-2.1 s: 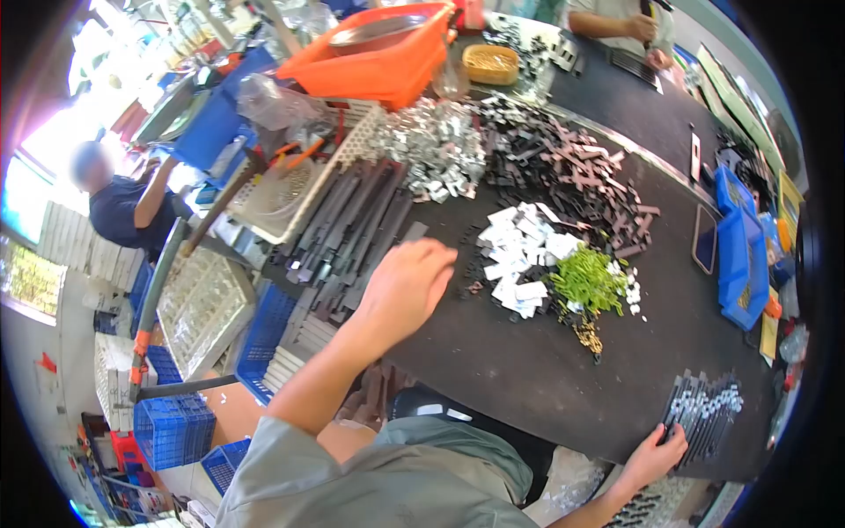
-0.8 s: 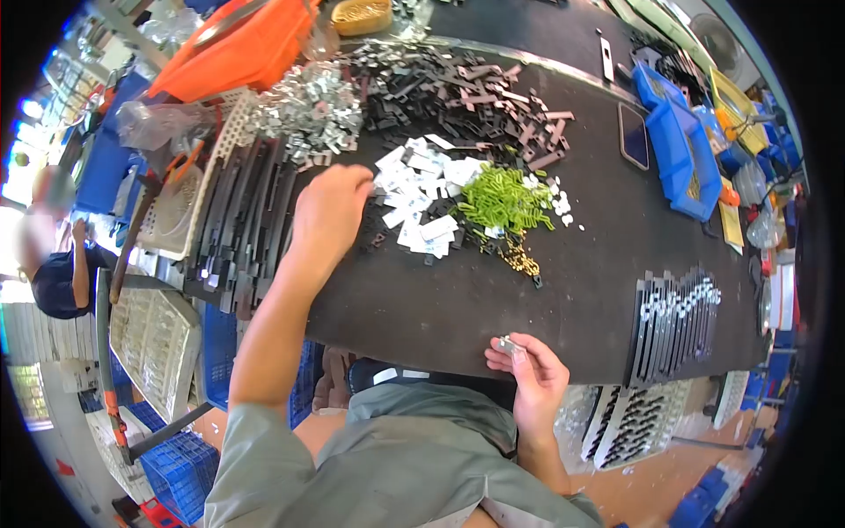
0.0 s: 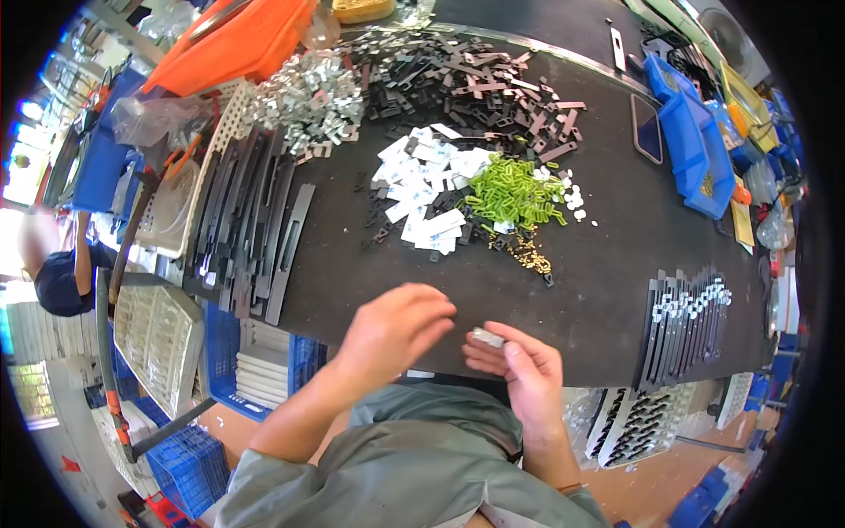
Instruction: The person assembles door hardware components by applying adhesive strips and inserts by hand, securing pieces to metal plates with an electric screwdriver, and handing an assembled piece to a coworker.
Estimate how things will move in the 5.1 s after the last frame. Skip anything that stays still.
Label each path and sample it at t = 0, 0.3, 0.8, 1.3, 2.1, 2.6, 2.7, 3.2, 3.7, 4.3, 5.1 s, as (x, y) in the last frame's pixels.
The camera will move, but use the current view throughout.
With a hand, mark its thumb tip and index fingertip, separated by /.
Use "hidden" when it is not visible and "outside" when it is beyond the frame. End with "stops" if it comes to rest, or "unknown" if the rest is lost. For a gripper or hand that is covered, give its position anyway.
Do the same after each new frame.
small silver metal bracket: (488, 338) (507, 335) (536, 329) (541, 328) (521, 327) (511, 326) (510, 323) (514, 320) (494, 341) (550, 326) (533, 326)
small black plastic clip: hidden hidden (540, 330) (545, 329) (523, 328) (513, 326) (512, 324) (516, 320) (495, 342) (554, 327) (535, 327)
left hand: (446, 324)/(449, 307) (483, 358)/(494, 339) (477, 303)/(474, 295) (481, 301)/(483, 291) (490, 341)/(495, 328) (473, 328)/(479, 316) (473, 318)/(479, 306) (486, 313)/(493, 306) (482, 333)/(482, 330) (495, 324)/(496, 319) (509, 338)/(525, 325)
right hand: (512, 340)/(497, 320) (498, 348)/(487, 329) (550, 335)/(547, 318) (542, 336)/(543, 318) (519, 329)/(515, 313) (517, 331)/(510, 315) (511, 329)/(506, 311) (515, 330)/(513, 309) (497, 352)/(499, 331) (554, 333)/(553, 315) (534, 336)/(533, 316)

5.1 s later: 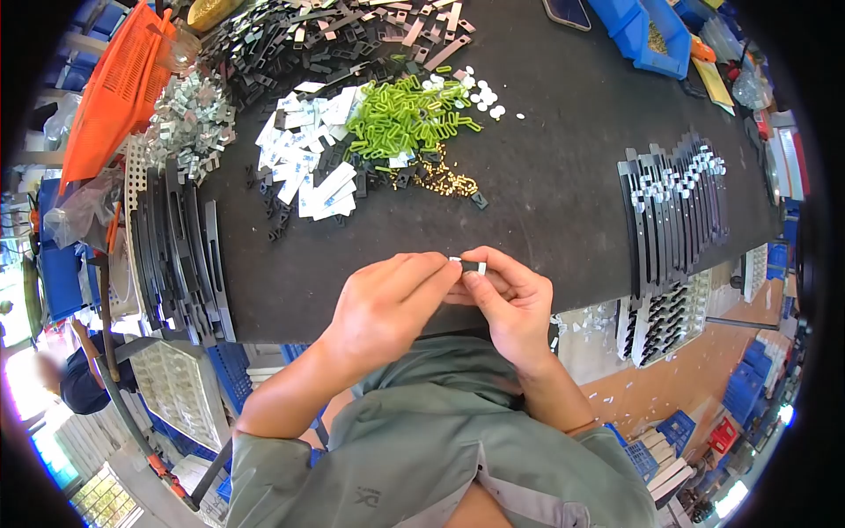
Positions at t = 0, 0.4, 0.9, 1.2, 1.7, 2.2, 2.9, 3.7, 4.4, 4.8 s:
small silver metal bracket: (467, 265) (508, 273) (522, 243) (527, 243) (523, 238) (509, 247) (519, 246) (493, 254) (470, 262) (476, 258)
small black plastic clip: (470, 265) (514, 274) (527, 246) (530, 246) (522, 244) (521, 247) (521, 251) (495, 256) (474, 261) (481, 258)
left hand: (439, 289)/(449, 270) (398, 248)/(398, 232) (440, 202)/(435, 193) (444, 207)/(441, 195) (434, 225)/(428, 216) (493, 266)/(491, 254) (434, 263)/(429, 248) (480, 256)/(484, 244) (225, 83)/(218, 87) (226, 166)/(232, 169)
right hand: (473, 277)/(463, 253) (526, 277)/(518, 262) (537, 255)/(532, 232) (539, 259)/(536, 235) (526, 258)/(529, 231) (505, 269)/(511, 245) (523, 265)/(527, 244) (511, 261)/(498, 241) (471, 261)/(465, 247) (478, 259)/(473, 247)

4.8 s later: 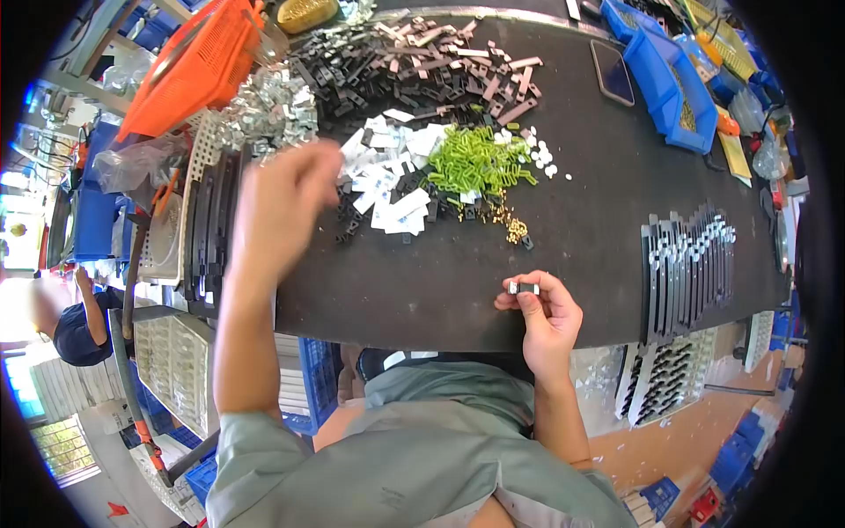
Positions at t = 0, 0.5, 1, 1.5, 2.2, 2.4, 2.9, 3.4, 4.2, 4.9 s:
small silver metal bracket: (522, 288) (515, 290) (515, 286) (518, 284) (513, 296) (508, 296) (509, 298) (506, 300) (514, 284) (523, 297)
small black plastic clip: (526, 288) (523, 289) (519, 287) (515, 286) (512, 296) (509, 297) (510, 299) (508, 300) (518, 282) (528, 294)
short gray slider strip with hole: hidden (424, 305) (437, 297) (489, 290) (494, 299) (496, 302) (494, 301) (491, 303) (409, 287) (376, 278)
left hand: (335, 162)/(333, 167) (381, 320)/(375, 289) (450, 313)/(453, 291) (495, 299)/(506, 276) (490, 304)/(505, 284) (491, 310)/(504, 284) (494, 303)/(501, 283) (490, 311)/(496, 291) (421, 290)/(426, 268) (383, 284)/(382, 262)
right hand: (523, 289)/(520, 278) (517, 291)/(514, 278) (517, 289)/(512, 277) (518, 289)/(515, 274) (514, 296)/(510, 281) (514, 299)/(508, 285) (514, 299)/(509, 285) (510, 302)/(507, 289) (524, 283)/(515, 272) (544, 292)/(522, 281)

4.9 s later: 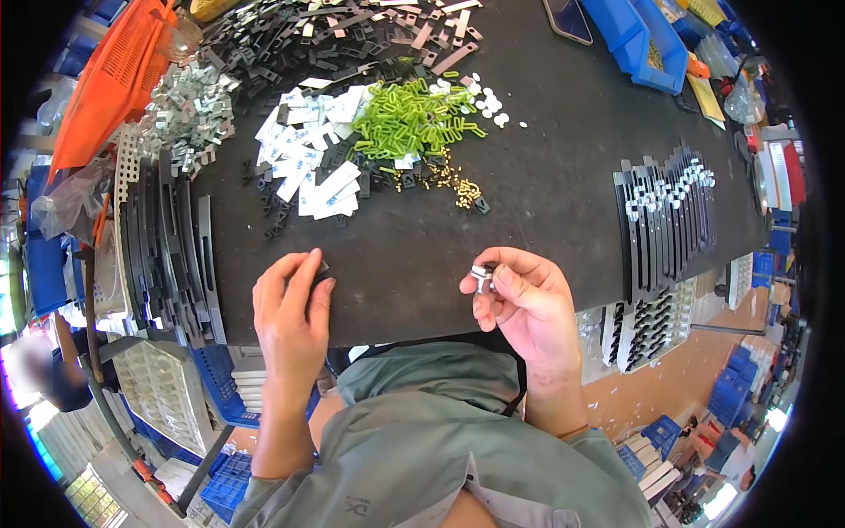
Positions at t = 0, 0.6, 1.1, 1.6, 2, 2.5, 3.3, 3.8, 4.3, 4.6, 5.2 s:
small silver metal bracket: (482, 276) (439, 253) (384, 255) hidden hidden hidden hidden hidden hidden hidden hidden
small black plastic clip: (490, 268) hidden hidden (431, 211) (431, 211) (431, 211) (431, 211) (444, 242) (458, 274) (466, 293) (469, 293)
short gray slider strip with hole: (317, 271) (294, 287) stops
small silver metal bracket: hidden hidden hidden hidden hidden hidden (516, 280) (502, 296) (477, 293) (463, 292) (464, 293)
left hand: (320, 280)/(314, 255) (427, 265)/(425, 244) (359, 243)/(362, 239) unknown
right hand: (507, 267)/(479, 257) (440, 259)/(433, 215) (426, 250)/(404, 221) (458, 265)/(443, 252) (463, 271)/(446, 254) (465, 268)/(448, 251) (514, 280)/(498, 254) (510, 297)/(502, 284) (463, 311)/(448, 287) (475, 302)/(469, 282) (490, 290)/(471, 281)

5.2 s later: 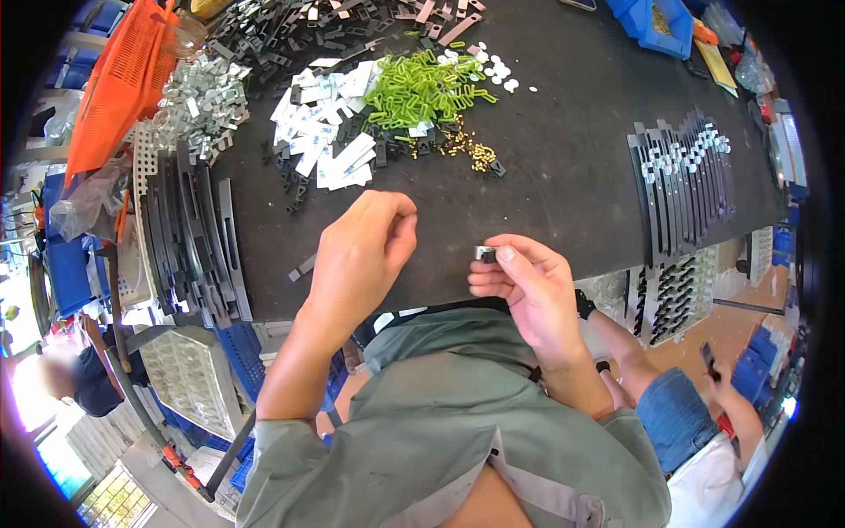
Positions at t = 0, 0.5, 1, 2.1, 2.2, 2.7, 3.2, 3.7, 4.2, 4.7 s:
small black plastic clip: (488, 255) hidden hidden (455, 178) stops
small silver metal bracket: (483, 253) hidden hidden (481, 192) stops
assembled gray door handle with black label: (709, 362) (709, 362) (709, 362) (534, 192) (511, 210) (507, 238) (533, 254) (530, 248) (534, 251) (524, 247)
left hand: (407, 224)/(403, 216) (460, 266)/(478, 246) (455, 272)/(469, 254) (509, 297)/(490, 238) (493, 296)/(466, 241) (496, 335)/(491, 281) (509, 343)/(504, 317) (513, 343)/(520, 269) (509, 345)/(506, 315) (510, 345)/(514, 262)
right hand: (508, 250)/(490, 242) (487, 253)/(468, 240) (487, 260)/(472, 249) (538, 215)/(526, 215) (523, 228)/(510, 224) (500, 283)/(495, 238) (551, 269)/(523, 229) (545, 270)/(508, 234) (558, 258)/(519, 228) (544, 257)/(504, 228)

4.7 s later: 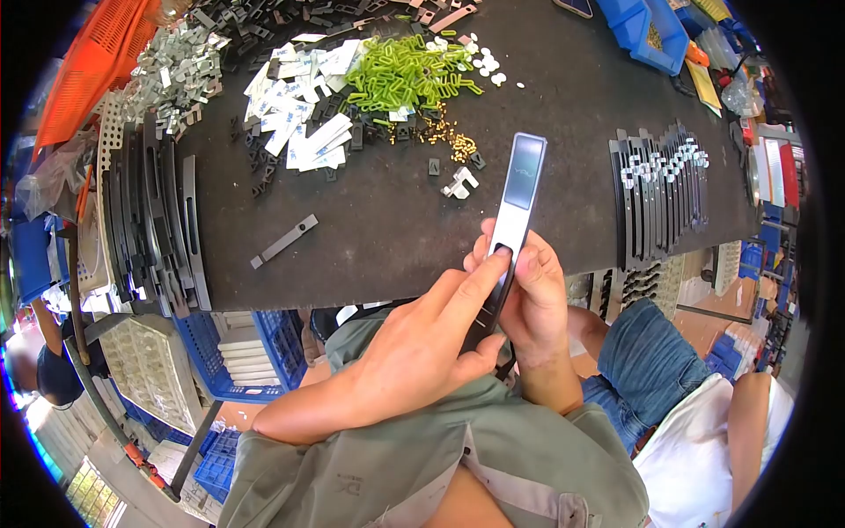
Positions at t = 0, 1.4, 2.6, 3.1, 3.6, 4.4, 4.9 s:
assembled gray door handle with black label: (506, 242) (423, 310) (452, 257) (481, 250) (480, 243) (472, 238) (575, 194)
left hand: (486, 343)/(496, 257) (330, 299)/(385, 316) (402, 343)/(405, 309) (439, 340)/(442, 279) (436, 337)/(430, 315) (451, 339)/(437, 324) (449, 290)/(451, 276)
right hand: (528, 253)/(486, 221) (558, 223)/(467, 284) (461, 270)/(431, 230) (480, 285)/(443, 255) (485, 277)/(442, 249) (480, 275)/(451, 244) (572, 214)/(585, 210)

